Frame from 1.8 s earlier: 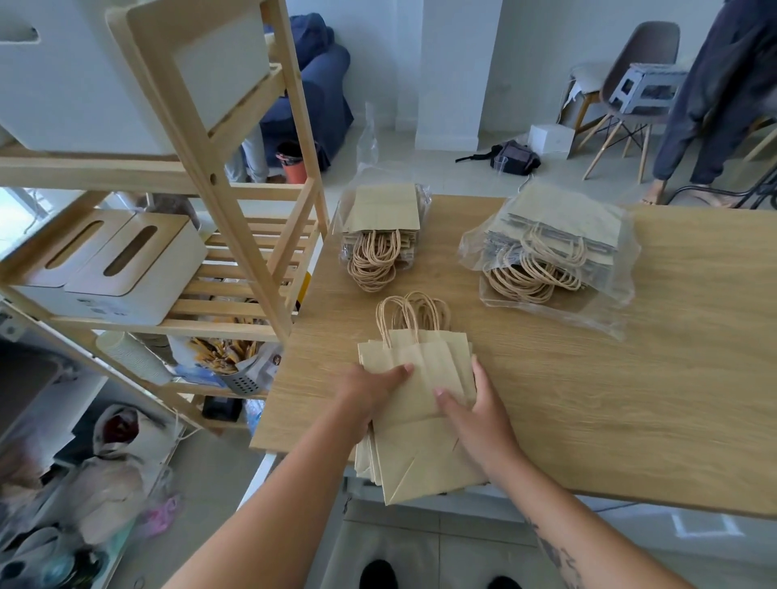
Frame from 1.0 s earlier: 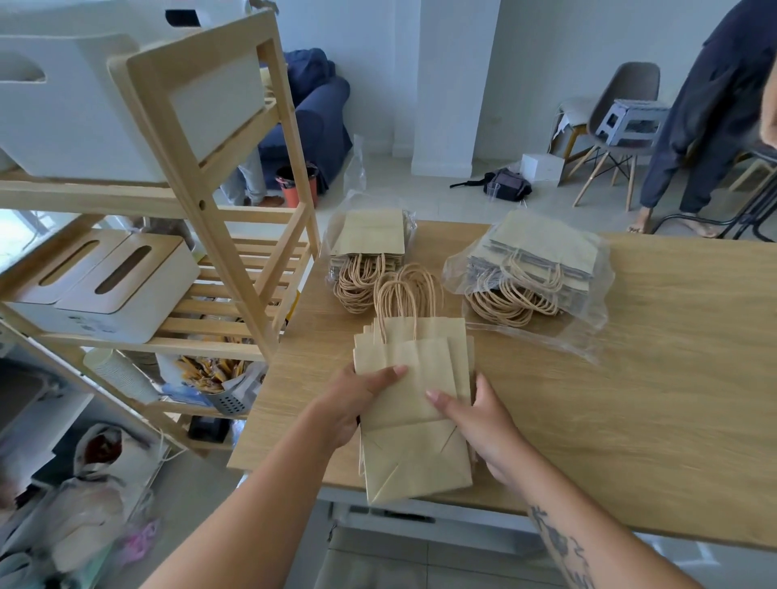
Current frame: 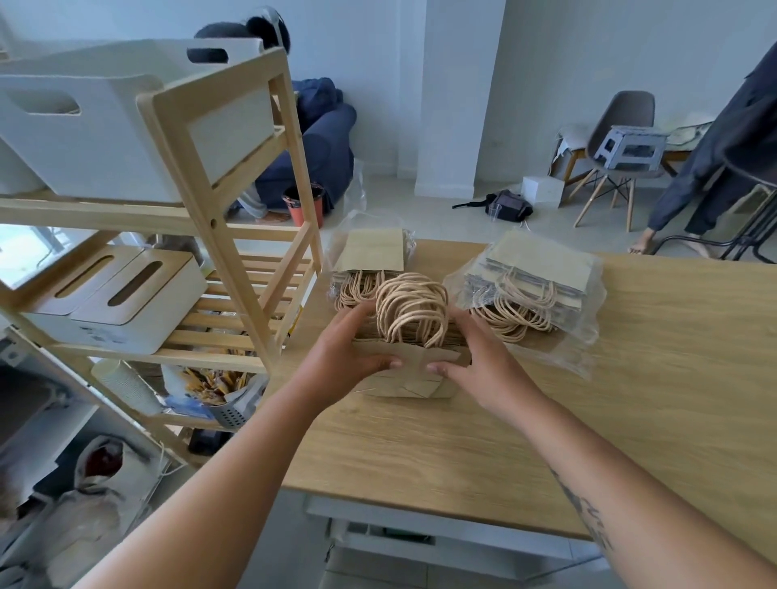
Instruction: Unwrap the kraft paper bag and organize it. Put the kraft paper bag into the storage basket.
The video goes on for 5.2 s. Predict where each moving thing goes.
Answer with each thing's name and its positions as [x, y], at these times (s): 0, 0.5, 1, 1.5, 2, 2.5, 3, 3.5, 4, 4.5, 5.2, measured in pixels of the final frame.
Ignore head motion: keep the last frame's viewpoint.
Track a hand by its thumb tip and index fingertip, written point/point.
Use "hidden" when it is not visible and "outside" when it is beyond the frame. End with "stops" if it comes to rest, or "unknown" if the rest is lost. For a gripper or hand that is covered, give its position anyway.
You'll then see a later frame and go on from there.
stack of small kraft paper bags: [410, 346] [408, 347] [408, 345] [409, 346] [412, 346] [407, 345] [411, 345] [412, 355] [412, 360] [405, 217] outside
left hand: [401, 366]/[387, 304] [404, 346]/[388, 299] [401, 335]/[382, 304] [387, 349]/[377, 319] [388, 350]/[375, 317] [384, 348]/[374, 318] [386, 349]/[376, 322] [422, 317]/[408, 260] [410, 294]/[413, 283] [348, 189]/[348, 160] outside
right hand: [425, 363]/[433, 302] [419, 345]/[437, 288] [424, 339]/[437, 289] [434, 337]/[457, 305] [432, 343]/[464, 307] [431, 344]/[454, 309] [423, 357]/[444, 309] [418, 371]/[438, 317] [417, 391]/[426, 348] [414, 259]/[413, 229] outside

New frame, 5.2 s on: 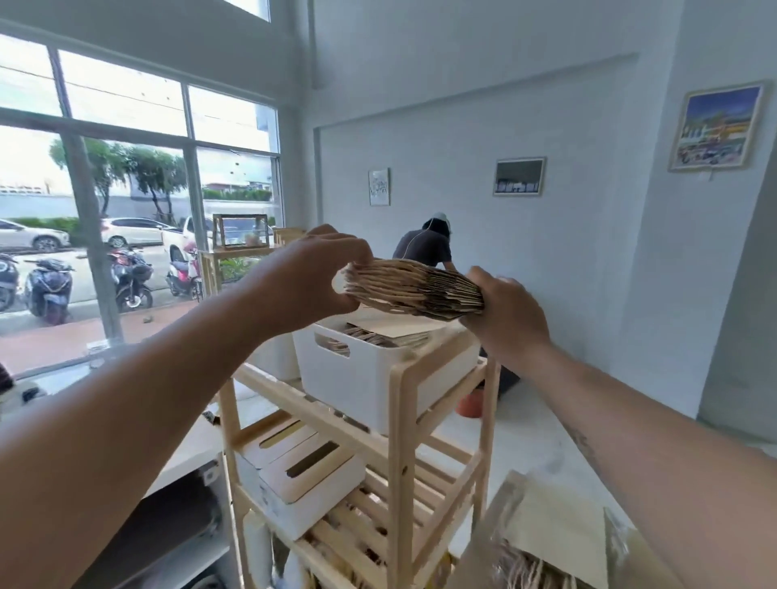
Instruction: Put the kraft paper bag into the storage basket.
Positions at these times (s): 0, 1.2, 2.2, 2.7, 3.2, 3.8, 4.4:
stack of small kraft paper bags: [419, 291] [392, 323] stops
left hand: [357, 296]/[369, 270] [385, 325]/[381, 303] [430, 281]/[426, 285] [608, 432]/[605, 445] outside outside outside
right hand: [459, 298]/[470, 297] [426, 315]/[427, 304] [495, 279]/[488, 284] [690, 447]/[674, 448] outside outside outside

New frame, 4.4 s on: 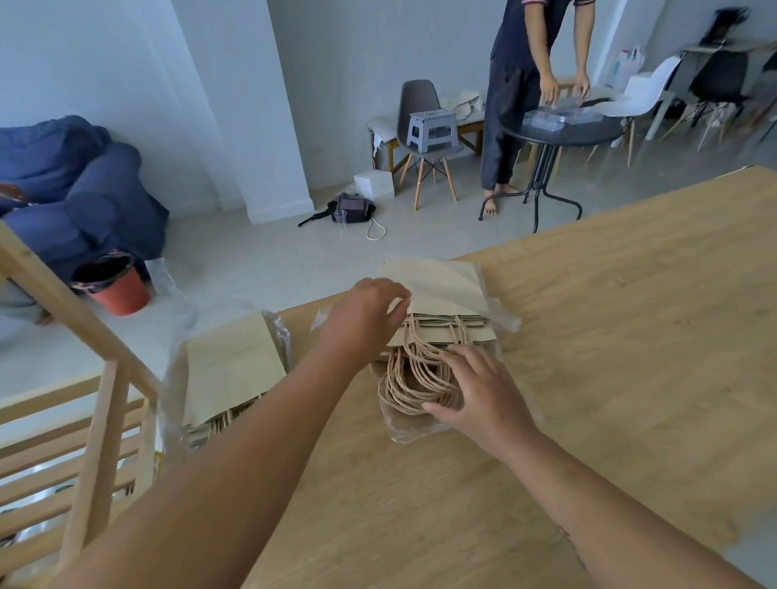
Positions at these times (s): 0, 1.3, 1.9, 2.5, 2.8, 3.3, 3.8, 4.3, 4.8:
stack of large kraft paper bags: [435, 310] [454, 342] [494, 407] [516, 567] outside outside [359, 503] [327, 506] [332, 486]
plastic pack of large kraft bags: [431, 328] [447, 319] [440, 347] stops
left hand: [405, 296]/[407, 291] [415, 330]/[418, 326] [446, 423]/[420, 446] [471, 586]/[446, 587] outside outside [311, 559]/[263, 527] [278, 554]/[202, 488] [267, 537]/[212, 492]
right hand: [426, 402]/[444, 353] [464, 483]/[456, 431] [534, 583]/[515, 519] outside [577, 561]/[540, 504] outside/[453, 576] [403, 492]/[406, 435] [371, 497]/[388, 398] [384, 462]/[390, 411]

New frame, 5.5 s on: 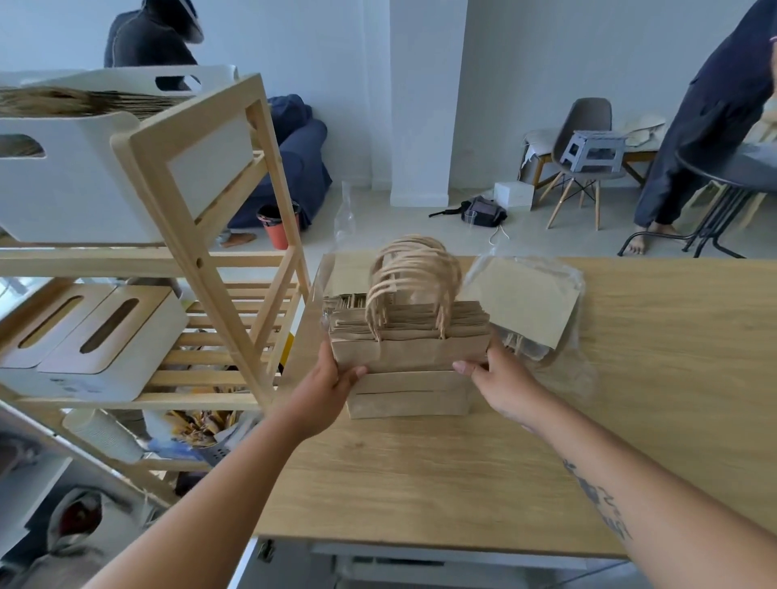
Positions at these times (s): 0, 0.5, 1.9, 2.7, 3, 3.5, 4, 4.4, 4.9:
stack of large kraft paper bags: [410, 356] [385, 424] [421, 465] [434, 460] [435, 461] [436, 459] [444, 465] [401, 465] [404, 381]
left hand: [364, 363]/[354, 339] [340, 379]/[330, 393] [357, 449]/[320, 418] [379, 447]/[345, 419] [387, 454]/[342, 420] [389, 455]/[342, 420] [352, 412]/[306, 407] [395, 416]/[352, 420] [385, 368]/[351, 342]
right hand: [454, 355]/[460, 330] [432, 394]/[436, 400] [448, 453]/[452, 411] [460, 457]/[473, 415] [459, 457]/[473, 415] [459, 457]/[473, 416] [539, 454]/[557, 422] [416, 459]/[444, 409] [433, 375]/[459, 348]

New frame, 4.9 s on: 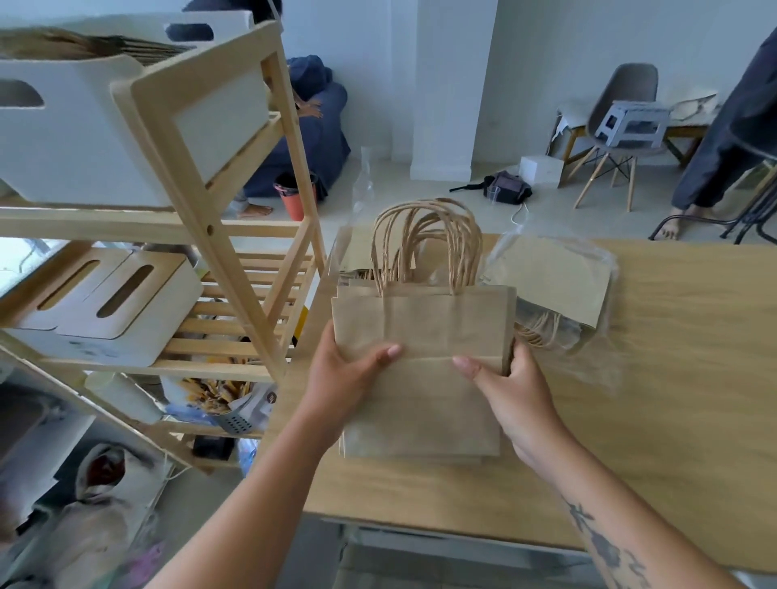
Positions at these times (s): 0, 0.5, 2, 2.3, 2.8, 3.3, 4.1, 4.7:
stack of large kraft paper bags: [422, 364] [430, 380] [453, 283] [456, 283] outside outside outside outside
left hand: [403, 351]/[368, 321] [407, 369]/[371, 320] [399, 194]/[356, 92] [401, 189]/[365, 43] outside outside outside outside
right hand: [454, 360]/[482, 332] [455, 370]/[487, 322] [481, 258]/[475, 237] [483, 257]/[468, 231] outside outside outside [8, 110]/[12, 89]

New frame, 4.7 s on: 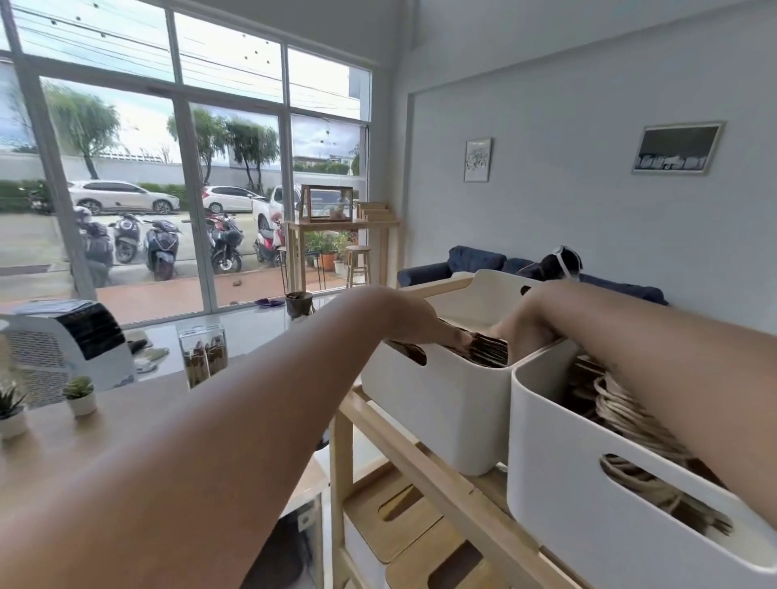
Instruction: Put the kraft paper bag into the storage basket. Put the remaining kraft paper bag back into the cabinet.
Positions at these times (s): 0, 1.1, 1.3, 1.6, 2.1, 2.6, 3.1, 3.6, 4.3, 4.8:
left hand: [474, 338]/[440, 346] outside unknown
right hand: [509, 374]/[505, 343] outside unknown

